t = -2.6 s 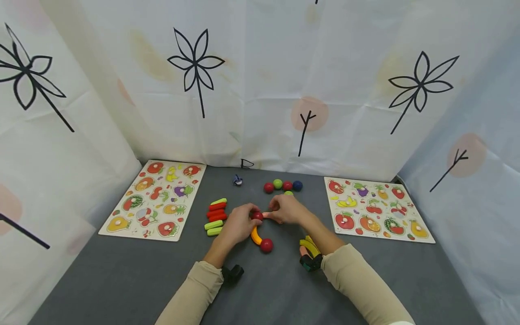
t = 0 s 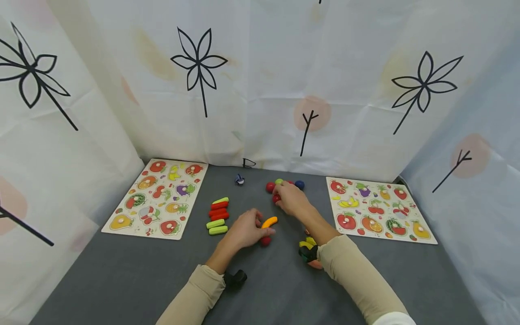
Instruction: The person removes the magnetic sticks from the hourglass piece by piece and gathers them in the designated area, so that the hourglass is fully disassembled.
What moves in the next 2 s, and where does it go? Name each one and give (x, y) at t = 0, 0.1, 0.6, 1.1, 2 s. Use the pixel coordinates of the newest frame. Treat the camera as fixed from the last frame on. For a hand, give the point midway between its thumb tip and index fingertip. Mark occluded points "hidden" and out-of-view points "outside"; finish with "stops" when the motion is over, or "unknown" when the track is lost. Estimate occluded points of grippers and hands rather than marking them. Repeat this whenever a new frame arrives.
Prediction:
orange curved magnetic stick: (269, 221) (268, 223) (268, 226) (288, 211) (339, 248)
red magnetic ball: (266, 240) (265, 239) (261, 233) (260, 219) (266, 201)
left hand: (268, 226) (267, 233) (264, 236) (262, 219) (267, 201)
right hand: (274, 200) (274, 200) (267, 230) (288, 217) (338, 252)

